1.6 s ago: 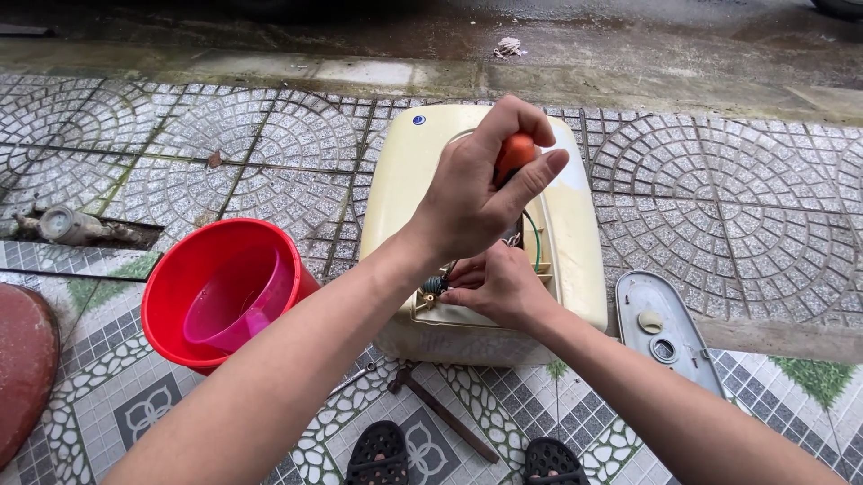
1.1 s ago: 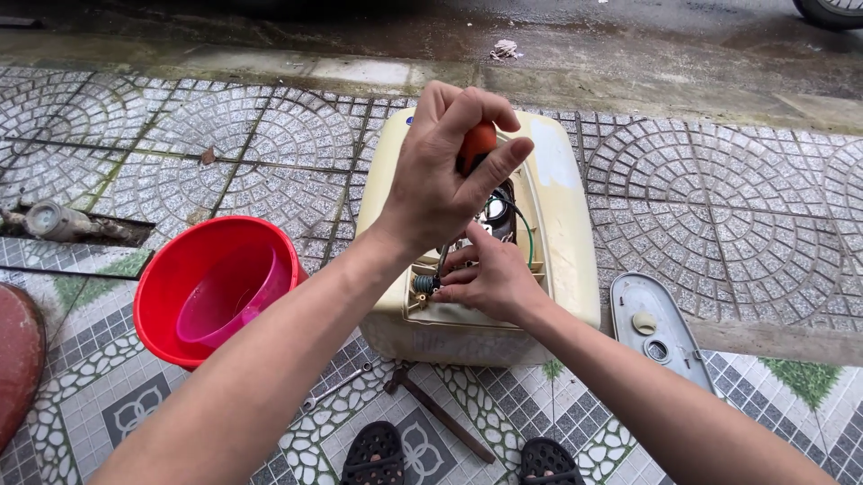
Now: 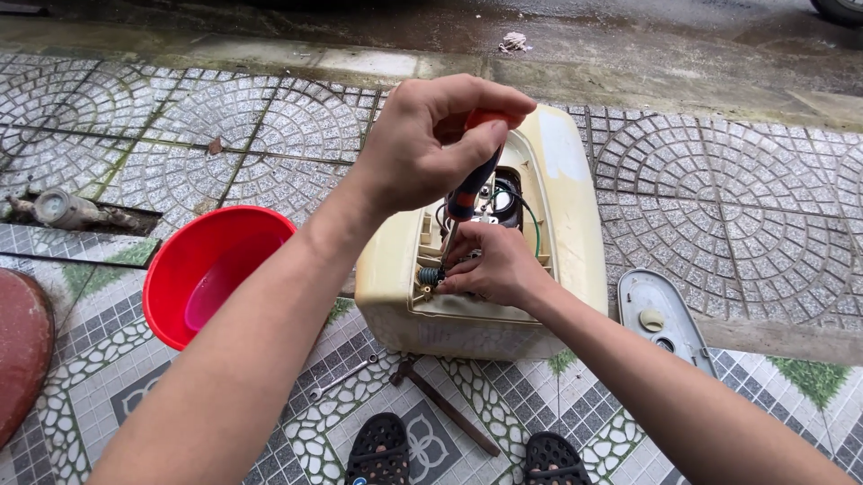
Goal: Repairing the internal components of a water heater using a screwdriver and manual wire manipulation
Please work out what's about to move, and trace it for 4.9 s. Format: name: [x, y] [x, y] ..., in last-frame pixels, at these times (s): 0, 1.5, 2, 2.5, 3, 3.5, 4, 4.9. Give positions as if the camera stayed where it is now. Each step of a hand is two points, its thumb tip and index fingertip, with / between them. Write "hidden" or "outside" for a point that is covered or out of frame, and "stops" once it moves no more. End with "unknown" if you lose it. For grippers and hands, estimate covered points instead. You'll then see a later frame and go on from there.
orange and black screwdriver: [467, 191] [456, 184] [445, 183] [449, 188] [455, 201] [457, 222] [459, 219] [459, 229]
left hand: [502, 126]/[527, 107] [497, 128]/[489, 100] [478, 130]/[459, 85] [478, 121]/[468, 87] [488, 197]/[467, 189] [458, 237]/[442, 227] [449, 273]/[430, 260] [434, 309]/[409, 288]
right hand: [437, 293]/[449, 263] [437, 294]/[450, 262] [442, 293]/[449, 260] [450, 290]/[454, 260] [455, 287]/[461, 253] [457, 289]/[465, 251] [457, 286]/[468, 249] [459, 282]/[467, 247]

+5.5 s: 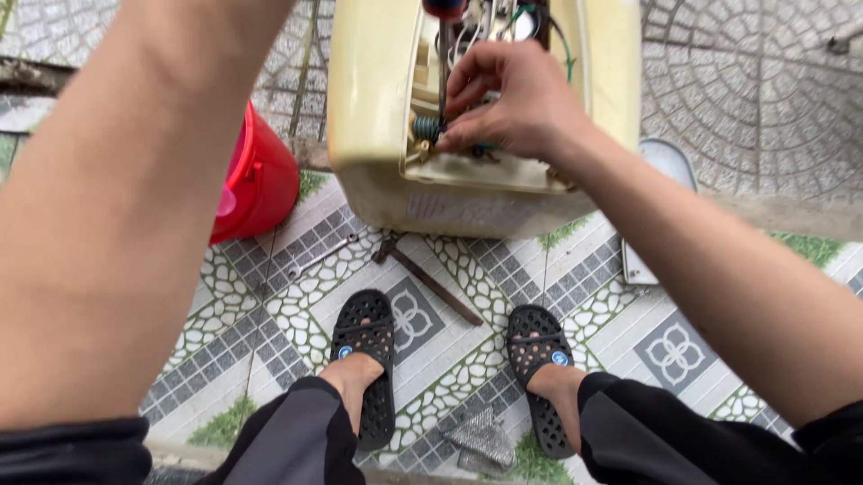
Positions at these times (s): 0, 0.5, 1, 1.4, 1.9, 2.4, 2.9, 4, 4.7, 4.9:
orange and black screwdriver: [450, 37] outside outside outside outside outside outside outside outside outside
right hand: [445, 141]/[451, 106] [443, 151]/[449, 118] [429, 156]/[441, 122] [422, 154]/[433, 126] [419, 158]/[427, 119] [429, 157]/[423, 79] [453, 133]/[450, 98] [469, 129]/[467, 131] [462, 134]/[477, 132] [456, 130]/[469, 131]

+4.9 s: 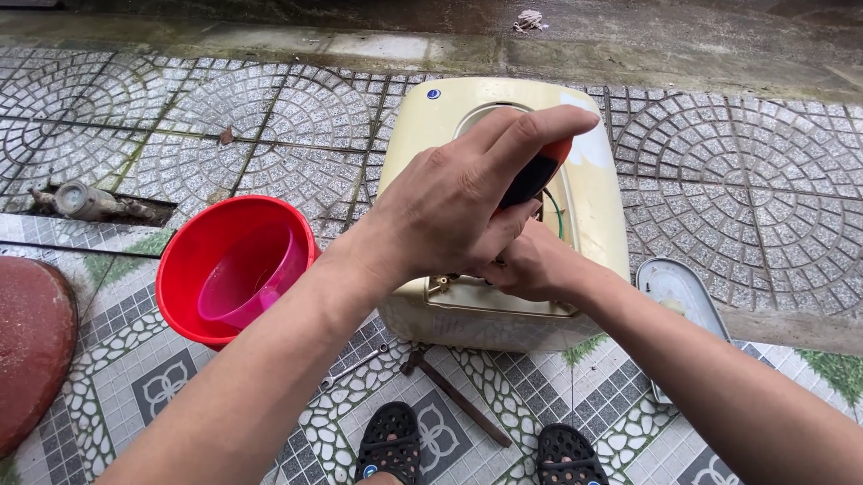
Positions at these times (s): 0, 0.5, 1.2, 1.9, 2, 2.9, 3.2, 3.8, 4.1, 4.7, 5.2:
orange and black screwdriver: [531, 179] [551, 179] [551, 202] [485, 196] [480, 195] [462, 179] [461, 172] [498, 149] [481, 197] [528, 147] [490, 191]
left hand: [523, 199]/[581, 119] [554, 190]/[599, 119] [595, 239]/[623, 170] [528, 171]/[525, 138] [527, 157]/[527, 125] [487, 112]/[507, 161] [483, 98]/[505, 146] [588, 134]/[541, 175] [582, 109]/[536, 183] [614, 126]/[618, 139] [530, 154]/[615, 122]
right hand: [478, 260]/[489, 261] [487, 253]/[490, 244] [493, 265]/[486, 237] [449, 268]/[463, 264] [443, 268]/[455, 262] [457, 228]/[453, 190] [442, 223]/[479, 160] [452, 220]/[483, 157] [475, 223]/[476, 180] [473, 230]/[490, 172] [473, 232]/[481, 195]

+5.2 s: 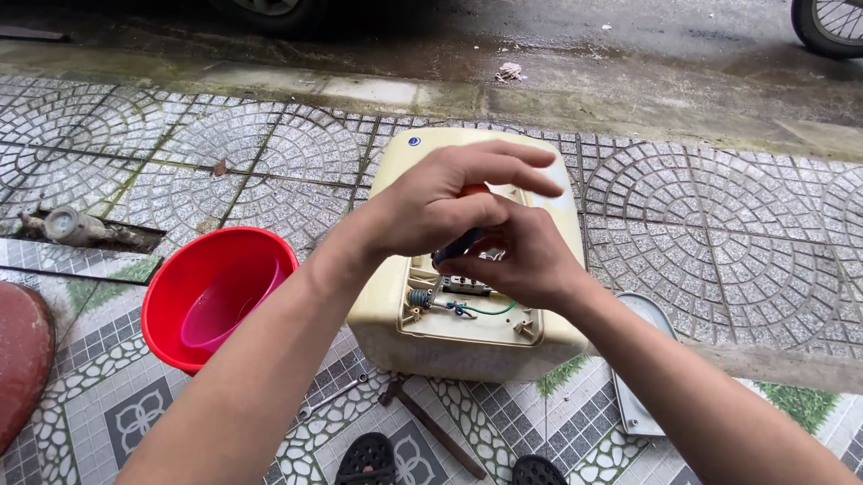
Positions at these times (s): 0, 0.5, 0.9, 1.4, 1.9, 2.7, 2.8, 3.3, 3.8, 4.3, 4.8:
orange and black screwdriver: [461, 238] hidden hidden hidden hidden hidden hidden hidden hidden hidden [446, 259]
left hand: [491, 211]/[559, 189] [487, 216]/[568, 172] [501, 223]/[563, 172] [487, 214]/[560, 176] [475, 200]/[521, 153] [467, 206]/[537, 166] [461, 198]/[528, 154] [489, 199]/[524, 182] [496, 202]/[525, 181] [479, 204]/[532, 180] [491, 221]/[556, 201]
right hand: [448, 272]/[456, 240] [451, 290]/[460, 273] [445, 281]/[466, 273] [447, 264]/[452, 265] [430, 269]/[443, 241] [435, 271]/[451, 255] [421, 257]/[454, 252] [441, 269]/[459, 267] [422, 260]/[461, 238] [429, 261]/[473, 227] [437, 272]/[465, 252]

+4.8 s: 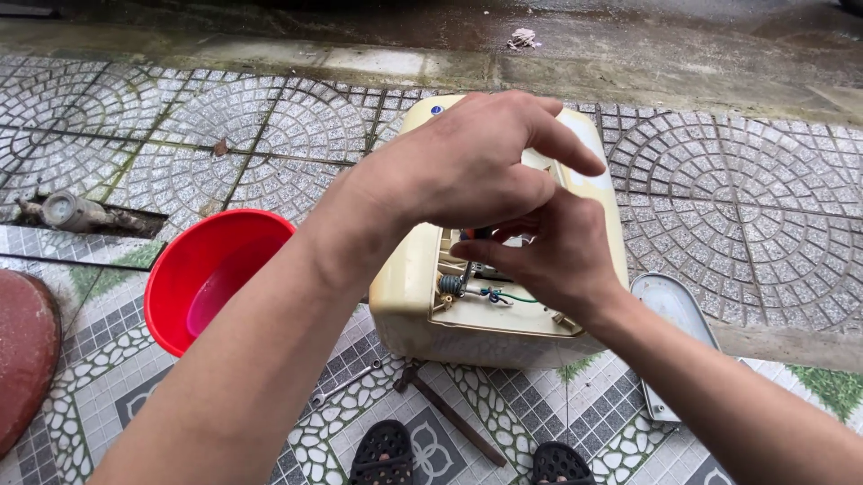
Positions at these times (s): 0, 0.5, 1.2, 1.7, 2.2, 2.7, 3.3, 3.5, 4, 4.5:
orange and black screwdriver: [472, 236] [548, 190] [511, 186] [473, 220] [474, 171] [517, 174] [491, 197] [514, 175] [492, 154] [534, 174]
left hand: [528, 191]/[603, 166] [546, 218]/[651, 205] [590, 172]/[560, 179] [502, 137]/[534, 143] [529, 144]/[533, 137] [576, 153]/[564, 127] [525, 172]/[580, 142] [601, 141]/[592, 53] [555, 120]/[558, 38] [607, 162]/[622, 157]
right hand: [461, 251]/[491, 228] [457, 263]/[484, 246] [472, 257]/[487, 251] [465, 259]/[454, 230] [457, 263]/[466, 226] [492, 255]/[499, 237] [491, 244]/[483, 211] [492, 244]/[485, 229] [473, 244]/[485, 183] [486, 248]/[495, 204]

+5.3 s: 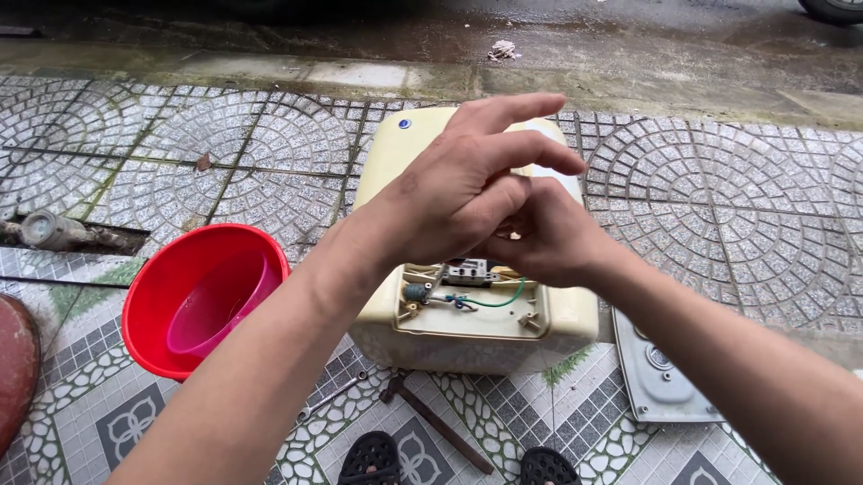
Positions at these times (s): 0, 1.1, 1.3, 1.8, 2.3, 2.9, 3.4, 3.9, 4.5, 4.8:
orange and black screwdriver: hidden [421, 211] [419, 211] [422, 212] [440, 197] hidden hidden [441, 245] hidden hidden
left hand: [516, 185]/[572, 176] [479, 176]/[495, 158] [478, 183]/[495, 164] [449, 208]/[499, 142] [446, 211]/[517, 121] [478, 182]/[547, 149] [473, 194]/[546, 173] [465, 195]/[532, 174] [477, 148]/[511, 97] [479, 170]/[539, 127]
right hand: [473, 237]/[485, 236] [425, 261]/[418, 246] [420, 263]/[411, 237] [427, 264]/[416, 217] [421, 264]/[438, 201] [439, 269]/[444, 246] [436, 268]/[437, 255] [422, 274]/[429, 248] [435, 261]/[436, 241] [430, 253]/[440, 223]

